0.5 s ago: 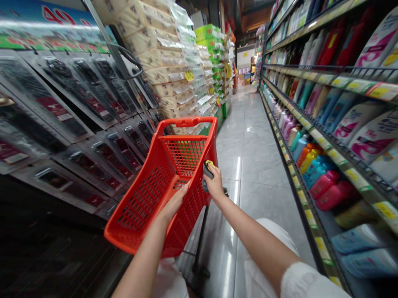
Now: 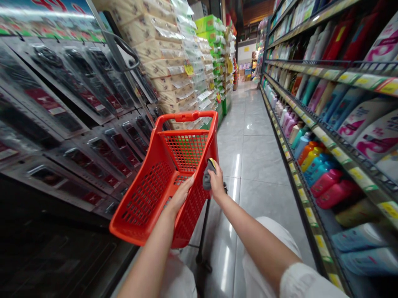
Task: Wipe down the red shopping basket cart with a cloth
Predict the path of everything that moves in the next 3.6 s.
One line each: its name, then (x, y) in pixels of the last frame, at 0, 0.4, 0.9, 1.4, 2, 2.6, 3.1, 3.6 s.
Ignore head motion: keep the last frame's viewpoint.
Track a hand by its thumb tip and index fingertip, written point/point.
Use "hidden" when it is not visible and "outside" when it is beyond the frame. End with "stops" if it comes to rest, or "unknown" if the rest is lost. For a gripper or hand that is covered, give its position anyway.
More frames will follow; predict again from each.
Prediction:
yellow sponge with gray cloth: (210, 172) (204, 195) (205, 152) (194, 200) (196, 204) (213, 189) (210, 192) (208, 195)
left hand: (196, 178)/(201, 173) (194, 178)/(201, 174) (183, 174)/(202, 172) (175, 174)/(199, 173) (184, 172)/(201, 172) (198, 180)/(200, 172) (198, 181)/(199, 173) (196, 175)/(201, 171)
right hand: (209, 173)/(211, 161) (201, 194)/(202, 181) (210, 159)/(201, 148) (200, 208)/(189, 195) (197, 212)/(188, 201) (207, 192)/(208, 181) unknown

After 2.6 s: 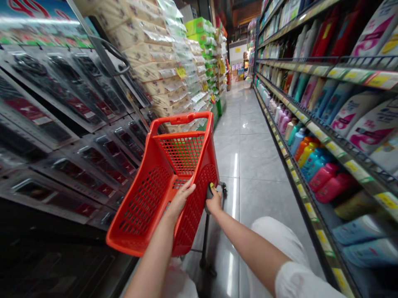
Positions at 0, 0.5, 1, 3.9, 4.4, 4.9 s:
red shopping basket cart: (169, 179) (170, 178) (172, 177) (177, 172) (176, 179) (171, 186)
yellow sponge with gray cloth: (211, 191) (209, 195) (206, 198) (203, 186) stops
left hand: (195, 184)/(197, 175) (195, 184)/(196, 176) (193, 179)/(198, 174) (186, 177)/(209, 179) (186, 185)/(208, 184) (198, 178)/(199, 170)

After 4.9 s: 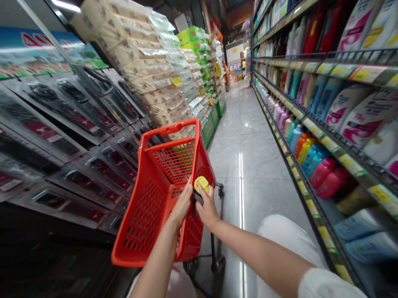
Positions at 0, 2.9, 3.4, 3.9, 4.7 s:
red shopping basket cart: (168, 190) (177, 179) (177, 181) (175, 179) (177, 185)
yellow sponge with gray cloth: (200, 189) (209, 182) (211, 199) (210, 183) (210, 183)
left hand: (192, 182)/(196, 174) (201, 177)/(202, 169) (204, 170)/(204, 165) (199, 189)/(205, 185) (201, 189)/(209, 188)
right hand: (199, 202)/(197, 182) (207, 191)/(206, 175) (210, 209)/(207, 188) (207, 193)/(206, 174) (207, 185)/(204, 182)

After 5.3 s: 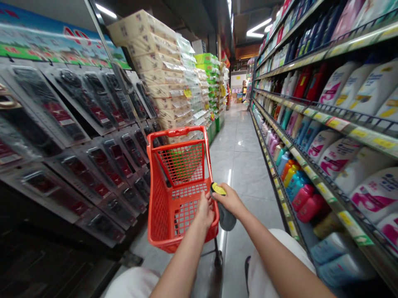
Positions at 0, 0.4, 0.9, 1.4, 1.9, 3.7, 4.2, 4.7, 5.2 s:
red shopping basket cart: (180, 186) (182, 185) (185, 180) (186, 175) (184, 174) (184, 174) (181, 173) (183, 171) (180, 173)
yellow sponge with gray cloth: (221, 197) (215, 194) (217, 188) (226, 191) (224, 209) hidden (225, 194) (233, 174) (223, 191)
right hand: (213, 193)/(215, 188) (211, 196)/(209, 188) (213, 188)/(213, 182) (223, 186)/(222, 180) (222, 198)/(219, 191) unknown

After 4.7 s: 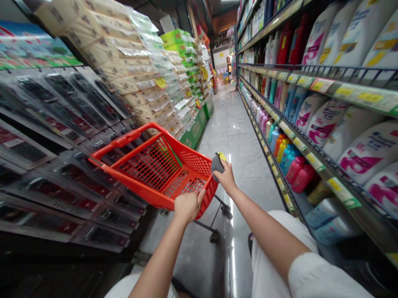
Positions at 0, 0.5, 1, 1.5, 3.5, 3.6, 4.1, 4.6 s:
red shopping basket cart: (162, 172) (158, 176) (152, 178) (151, 179) (146, 183) (145, 184) (139, 186) (135, 191)
yellow sponge with gray cloth: (218, 164) (208, 184) (213, 179) hidden hidden (219, 174) (215, 167) (206, 191)
left hand: (204, 191)/(198, 200) (195, 194)/(193, 209) (199, 195)/(195, 210) (208, 188)/(205, 198) (210, 177)/(207, 187) (210, 177)/(207, 186) (210, 176)/(208, 185) (192, 188)/(188, 197)
right hand: (215, 170)/(217, 159) (207, 187)/(204, 181) (211, 186)/(209, 179) unknown

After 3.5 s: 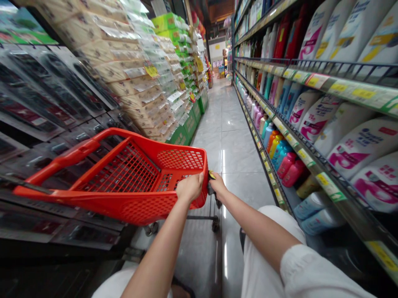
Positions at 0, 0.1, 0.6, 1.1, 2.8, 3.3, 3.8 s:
red shopping basket cart: (134, 180) (132, 181) (126, 183) (121, 187) (122, 184) (118, 185) (120, 187)
yellow sponge with gray cloth: hidden (212, 170) (208, 163) (199, 187) (209, 184) (207, 182) hidden
left hand: (203, 173)/(200, 183) (203, 172)/(200, 182) (203, 171)/(201, 181) (184, 184)/(179, 194) (184, 184)/(179, 194) (185, 178)/(180, 188) (189, 171)/(185, 180)

